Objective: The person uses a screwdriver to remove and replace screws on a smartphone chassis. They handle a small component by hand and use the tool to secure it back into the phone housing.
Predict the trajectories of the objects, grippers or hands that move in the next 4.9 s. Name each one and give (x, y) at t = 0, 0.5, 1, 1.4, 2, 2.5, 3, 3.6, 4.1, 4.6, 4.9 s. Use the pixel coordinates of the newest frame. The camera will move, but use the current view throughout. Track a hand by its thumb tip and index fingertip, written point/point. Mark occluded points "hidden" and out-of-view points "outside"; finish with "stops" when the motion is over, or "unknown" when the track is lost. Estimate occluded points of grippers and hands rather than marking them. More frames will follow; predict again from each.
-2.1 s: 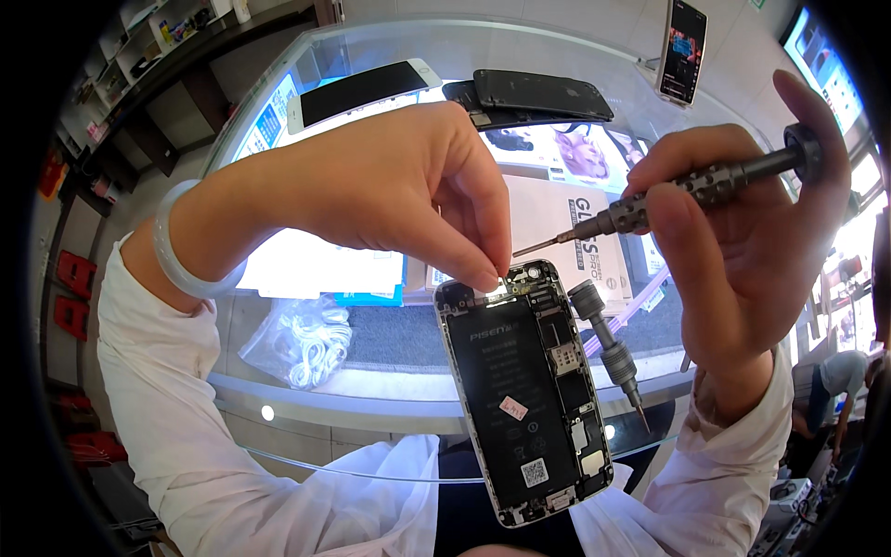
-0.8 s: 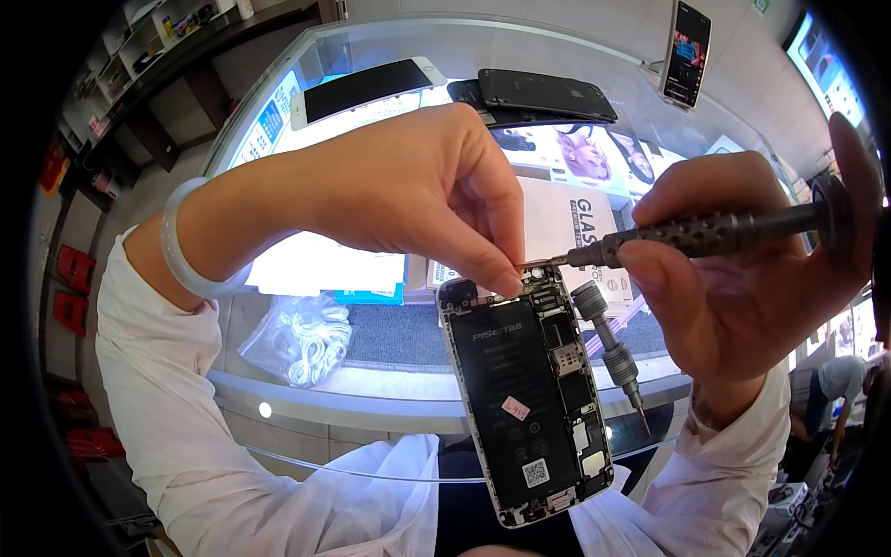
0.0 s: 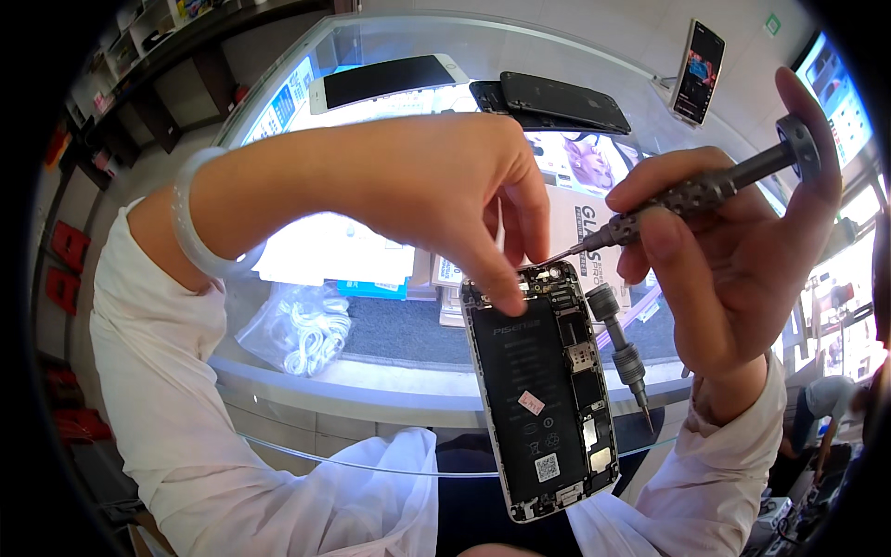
dark screwdriver with perforated grip: (689, 195) (611, 222) (599, 225) (565, 190) (504, 194) (503, 192) (550, 205) (528, 202) (516, 203) (528, 199) (602, 179)
left hand: (505, 304)/(514, 268) (482, 290)/(464, 266) (478, 296)/(466, 269) (474, 285)/(463, 257) (434, 270)/(489, 215) (429, 260)/(457, 232) (475, 263)/(467, 256) (481, 255)/(485, 239) (441, 251)/(473, 234) (458, 266)/(478, 238) (500, 268)/(482, 254)
right hand: (661, 219)/(782, 77) (566, 255)/(710, 67) (554, 272)/(707, 47) (517, 248)/(640, 40) (474, 216)/(582, 10) (458, 224)/(549, 7) (479, 243)/(563, 31) (480, 248)/(544, 47) (490, 243)/(545, 62) (488, 245)/(538, 74) (575, 216)/(648, 62)

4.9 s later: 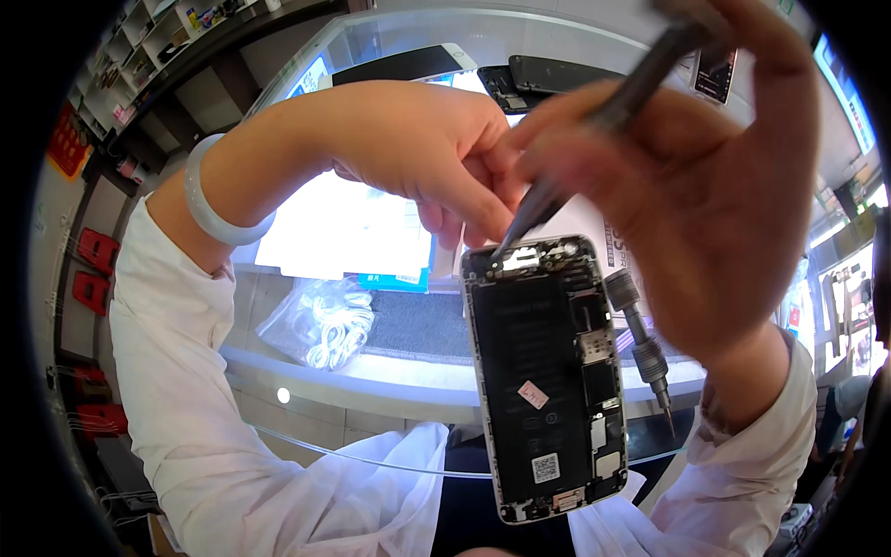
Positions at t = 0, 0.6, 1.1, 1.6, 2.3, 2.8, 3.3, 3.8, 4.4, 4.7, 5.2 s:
dark screwdriver with perforated grip: (592, 139) (600, 75) (595, 75) (674, 79) (724, 109) (715, 110) (635, 178) (631, 179) (640, 175) (639, 173) (615, 156)
left hand: (504, 253)/(490, 241) (497, 56)/(482, 66) (483, 139)/(481, 113) (524, 146)/(530, 131) (535, 155)/(544, 137) (557, 172)/(557, 152) (501, 250)/(493, 241) (509, 255)/(503, 249) stops
right hand: (568, 186)/(623, 2) (595, 64)/(637, 18) (602, 65)/(645, 14) (717, 69)/(748, 6) unknown

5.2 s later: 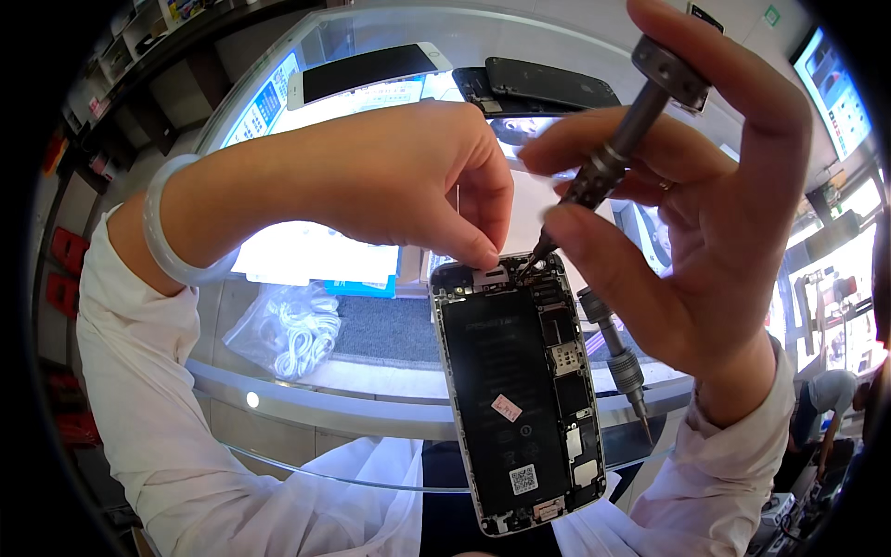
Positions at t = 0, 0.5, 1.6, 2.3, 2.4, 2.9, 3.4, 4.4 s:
dark screwdriver with perforated grip: (603, 170) (581, 161) (573, 169) (680, 112) (677, 121) (703, 149) (748, 243) (776, 253)
left hand: (481, 263)/(476, 255) (485, 259)/(473, 256) (490, 260)/(474, 247) (451, 124)/(446, 112) (442, 143)/(437, 133) (450, 162)/(433, 157) (448, 153)/(431, 153) (459, 156)/(447, 152)
right hand: (580, 198)/(651, 18) (554, 189)/(619, 14) (575, 183)/(651, 28) (668, 102)/(720, 23) (662, 112)/(711, 26) (717, 164)/(731, 66) (748, 251)/(743, 240) (616, 393)/(609, 279)

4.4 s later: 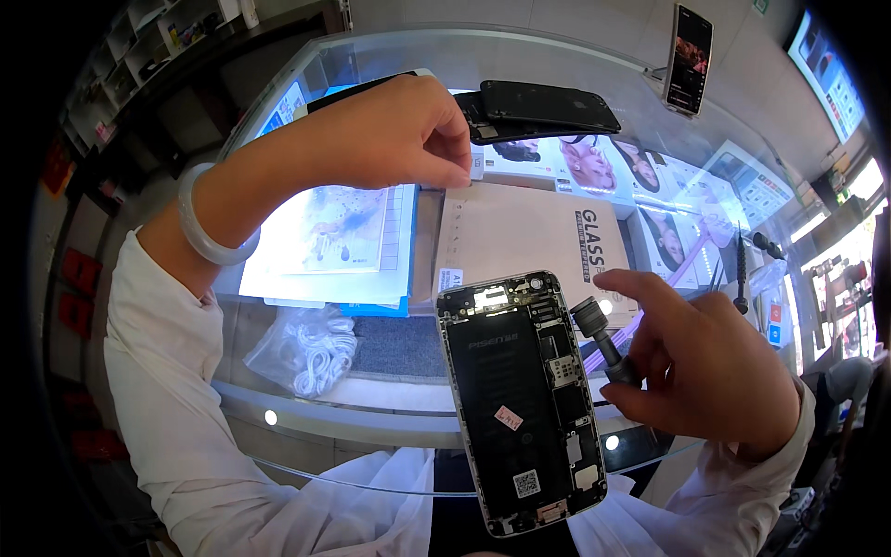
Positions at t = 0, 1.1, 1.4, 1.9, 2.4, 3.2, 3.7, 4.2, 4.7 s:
gray screwdriver with ribbed grip: (615, 363) (624, 255) (621, 254) (621, 257) (619, 262) (621, 263) (625, 252) (623, 260) (620, 265)
left hand: (459, 182)/(448, 178) (453, 183)/(439, 179) (450, 187)/(437, 183) (450, 186)/(434, 188) (452, 187)/(431, 187) (482, 308)/(469, 303) (436, 295)/(488, 299) (395, 295)/(472, 302) (459, 303)/(464, 291)
right hand: (619, 400)/(606, 293) (633, 284)/(614, 159) (631, 283)/(613, 163) (632, 285)/(612, 163) (633, 288)/(610, 165) (638, 293)/(613, 169) (645, 288)/(621, 169) (647, 295)/(616, 177) (644, 297)/(611, 177)

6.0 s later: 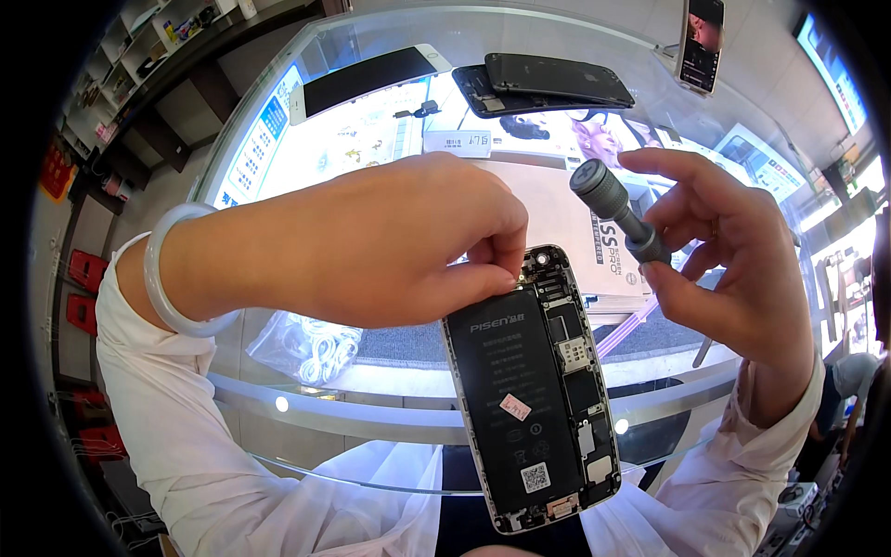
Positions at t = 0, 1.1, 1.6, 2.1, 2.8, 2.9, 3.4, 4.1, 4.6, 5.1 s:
gray screwdriver with ribbed grip: (639, 233) (639, 237) (654, 249) (659, 373) (625, 380) (625, 380) (625, 372) (624, 373) (629, 369) (623, 378)
open smartphone chassis with battery: (529, 387) (529, 387) (529, 387) (551, 414) stops
left hand: (493, 286)/(489, 272) (497, 287)/(484, 285) (441, 286)/(464, 262) (442, 383)/(484, 329) (452, 370)/(470, 342) (451, 369)/(466, 343) (451, 366)/(473, 345) (458, 363)/(473, 332) (456, 367)/(472, 330) (429, 344)/(479, 320)
right hand: (661, 277)/(625, 156) (665, 287)/(628, 164) (674, 293)/(641, 213) (603, 370)/(571, 355) (571, 372)/(550, 341) (572, 369)/(550, 340) (569, 363)/(547, 337) (569, 364)/(545, 336) (572, 363)/(549, 334) (569, 370)/(539, 347)

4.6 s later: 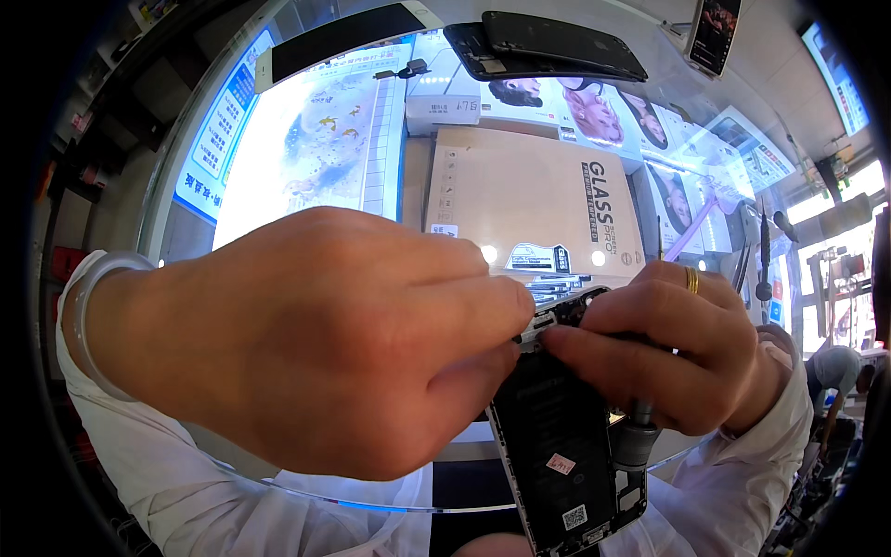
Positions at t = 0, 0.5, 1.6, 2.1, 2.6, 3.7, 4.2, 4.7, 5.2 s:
gray screwdriver with ribbed grip: (643, 376) (635, 384) (661, 361) (638, 375) (629, 385) (580, 159) (680, 395) (638, 420) (638, 419)
left hand: (451, 372)/(470, 332) (420, 348)/(479, 323) (450, 357)/(483, 325) (453, 357)/(451, 349) (454, 356)/(470, 355) (394, 368)/(490, 339) (401, 361)/(491, 338) (418, 368)/(488, 337) (415, 363)/(490, 335)
right hand: (579, 364)/(558, 337) (574, 370)/(545, 350) (590, 358)/(567, 324) (582, 372)/(556, 338) (582, 368)/(556, 344) (550, 178)/(536, 142) (633, 427)/(671, 408) (597, 457)/(616, 428) (605, 442)/(618, 426)

